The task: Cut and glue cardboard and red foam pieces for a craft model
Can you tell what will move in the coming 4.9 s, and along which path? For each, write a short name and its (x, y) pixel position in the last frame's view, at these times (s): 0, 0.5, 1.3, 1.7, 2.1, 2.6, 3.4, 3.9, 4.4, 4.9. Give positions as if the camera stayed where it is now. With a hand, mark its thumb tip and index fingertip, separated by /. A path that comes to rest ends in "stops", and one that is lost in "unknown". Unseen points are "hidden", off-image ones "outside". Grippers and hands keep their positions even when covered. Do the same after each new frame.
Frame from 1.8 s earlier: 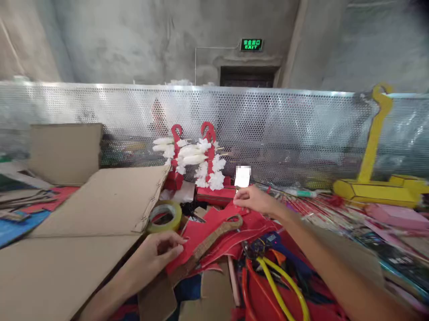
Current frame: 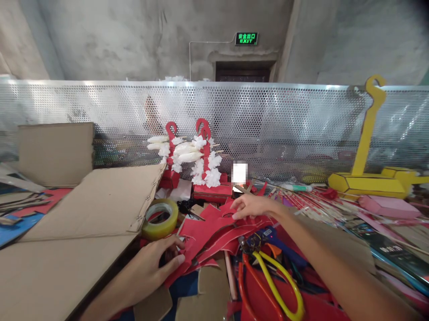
red foam hook cutout: (203, 238) (203, 235) (203, 235) (204, 221) (200, 219) stops
cardboard hook with square tab: (176, 279) (174, 281) (176, 282) (183, 273) (179, 271) stops
left hand: (183, 255)/(185, 249) (187, 254)/(186, 258) (190, 258)/(188, 258) (195, 244)/(190, 252) (194, 243)/(189, 251) (193, 241)/(188, 252) (192, 243)/(187, 254) stops
right hand: (231, 220)/(231, 212) (232, 214)/(230, 208) (228, 208)/(227, 200) (203, 212)/(206, 211) (203, 204)/(202, 210) (207, 194)/(208, 201) (211, 190)/(213, 195) (219, 184)/(221, 189) (220, 185)/(220, 188) (223, 183)/(222, 187)

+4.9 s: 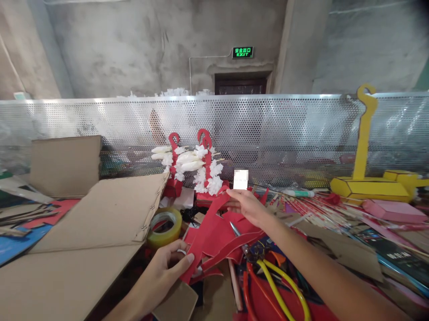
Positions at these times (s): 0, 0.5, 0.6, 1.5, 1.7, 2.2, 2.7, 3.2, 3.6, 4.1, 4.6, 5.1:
red foam hook cutout: (206, 226) (209, 231) (209, 233) (208, 227) (206, 223) (206, 216) (204, 215) (204, 217) (204, 218) (200, 211) (204, 210) (205, 214)
cardboard hook with square tab: (185, 282) (184, 286) (184, 287) (186, 285) (188, 278) (194, 269) (193, 267) (194, 265) (191, 256) (183, 248) (189, 264) (188, 270)
left hand: (197, 254)/(191, 264) (197, 258)/(192, 264) (197, 259)/(194, 266) (198, 254)/(194, 264) (198, 250)/(193, 261) (198, 254)/(200, 256) (197, 251)/(201, 253) (199, 253)/(204, 246) (182, 246)/(202, 246) (192, 251)/(191, 242) (193, 250)/(188, 265) (192, 253)/(186, 267)
right hand: (226, 191)/(224, 195) (227, 193)/(227, 196) (227, 194)/(226, 198) (227, 198)/(226, 199) (212, 215)/(213, 216) (198, 226)/(201, 226) (197, 226)/(197, 228) (197, 225)/(200, 223) (205, 216)/(202, 216) (199, 217)/(199, 219) (195, 221)/(198, 220) (211, 195)/(214, 197)

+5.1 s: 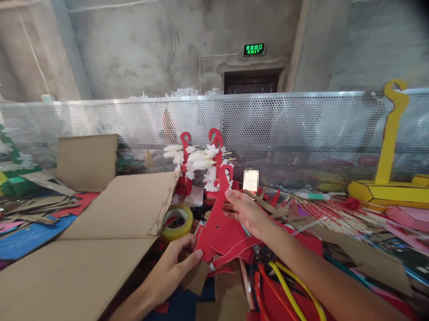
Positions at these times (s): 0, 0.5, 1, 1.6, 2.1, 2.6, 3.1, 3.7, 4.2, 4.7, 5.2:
red foam hook cutout: (217, 211) (219, 212) (220, 213) (211, 209) (213, 209) (211, 210) (210, 211) (216, 205) (223, 196) (241, 211) (233, 207)
cardboard hook with square tab: (200, 264) (200, 264) (201, 265) (198, 259) (200, 259) (199, 269) (197, 270) (202, 253) (199, 236) (214, 247) (215, 265)
left hand: (205, 248)/(198, 261) (205, 251)/(196, 261) (205, 251)/(196, 262) (202, 246)/(198, 257) (205, 245)/(198, 258) (209, 246)/(211, 245) (208, 247)/(209, 260) (208, 253)/(204, 250) (191, 250)/(204, 228) (212, 278)/(211, 231) (221, 255)/(219, 252)
right hand: (223, 192)/(225, 195) (237, 183)/(238, 186) (238, 186)/(238, 191) (251, 206)/(252, 210) (240, 208)/(235, 200) (205, 218)/(205, 219) (202, 219)/(204, 221) (206, 218)/(209, 214) (210, 215)/(213, 221) (219, 228)/(223, 226) (214, 244)/(216, 237)

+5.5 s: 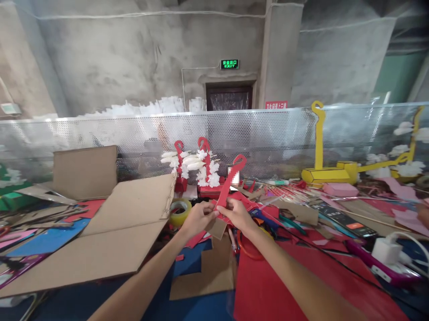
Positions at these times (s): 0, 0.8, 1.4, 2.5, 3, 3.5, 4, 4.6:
red foam hook cutout: (227, 186) (217, 191) (218, 191) (223, 191) (224, 191) (226, 193) (223, 192) (217, 188)
left hand: (222, 213)/(220, 214) (215, 214)/(213, 221) (214, 212)/(213, 221) (219, 215)/(216, 219) (215, 214)/(214, 222) (213, 214)/(215, 218) (217, 214)/(213, 219) (219, 216)/(216, 215)

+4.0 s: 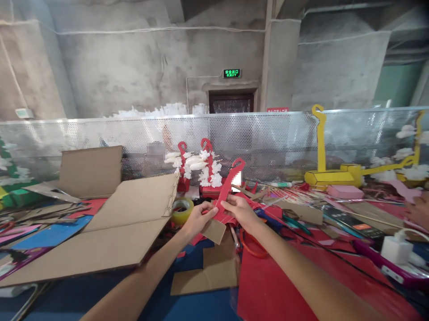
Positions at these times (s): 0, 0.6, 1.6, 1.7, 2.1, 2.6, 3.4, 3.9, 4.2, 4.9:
red foam hook cutout: (226, 188) (220, 184) (192, 184) (188, 185) (187, 187) (181, 187) (177, 188) stops
cardboard hook with square tab: (217, 224) (218, 221) (216, 209) (216, 209) (214, 207) (211, 205) (207, 201) stops
scissors with yellow and orange handles: (252, 239) (252, 239) (252, 239) (252, 239) (254, 231) (255, 223) (268, 210) (245, 204) (241, 209) (238, 208)
left hand: (220, 209)/(215, 216) (222, 212)/(218, 212) (212, 202)/(207, 202) (211, 202)/(207, 200) (209, 201)/(205, 200) (204, 199)/(201, 198) stops
right hand: (220, 202)/(219, 201) (218, 204)/(219, 200) (247, 205)/(247, 204) (253, 220)/(258, 217) (259, 245)/(265, 239) (263, 232)/(268, 226) (264, 209)/(276, 217) (243, 214)/(247, 210) (239, 221)/(249, 214) (237, 218)/(245, 212)

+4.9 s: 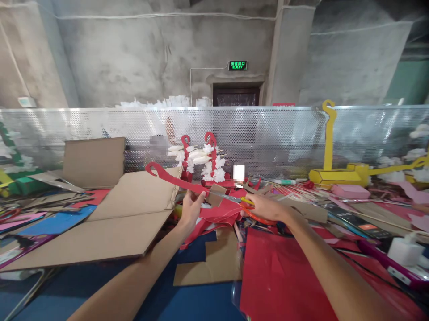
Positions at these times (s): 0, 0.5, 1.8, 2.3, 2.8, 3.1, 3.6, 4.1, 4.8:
red foam hook cutout: (176, 182) (177, 183) (179, 181) (180, 182) (180, 183) (179, 182) (185, 177) (202, 174) (212, 175)
cardboard hook with square tab: (212, 194) (214, 194) (214, 197) (215, 198) (215, 197) (214, 197) (215, 203) (209, 208) (210, 212)
scissors with yellow and orange handles: (244, 202) (244, 203) (242, 206) (240, 205) (241, 205) (241, 205) (247, 203) (257, 205) (254, 207)
left hand: (206, 191)/(202, 190) (206, 190)/(202, 189) (207, 192)/(203, 191) (208, 193)/(204, 192) (207, 192)/(203, 191) (207, 193)/(203, 192) (207, 195)/(205, 193) (208, 194)/(209, 189) (214, 198)/(215, 190)
right hand: (240, 213)/(248, 207) (240, 212)/(247, 208) (235, 215)/(247, 213) (234, 215)/(243, 209) (235, 213)/(242, 209) (235, 214)/(243, 210) (242, 213)/(252, 210) (252, 216)/(258, 213) (251, 217)/(257, 216)

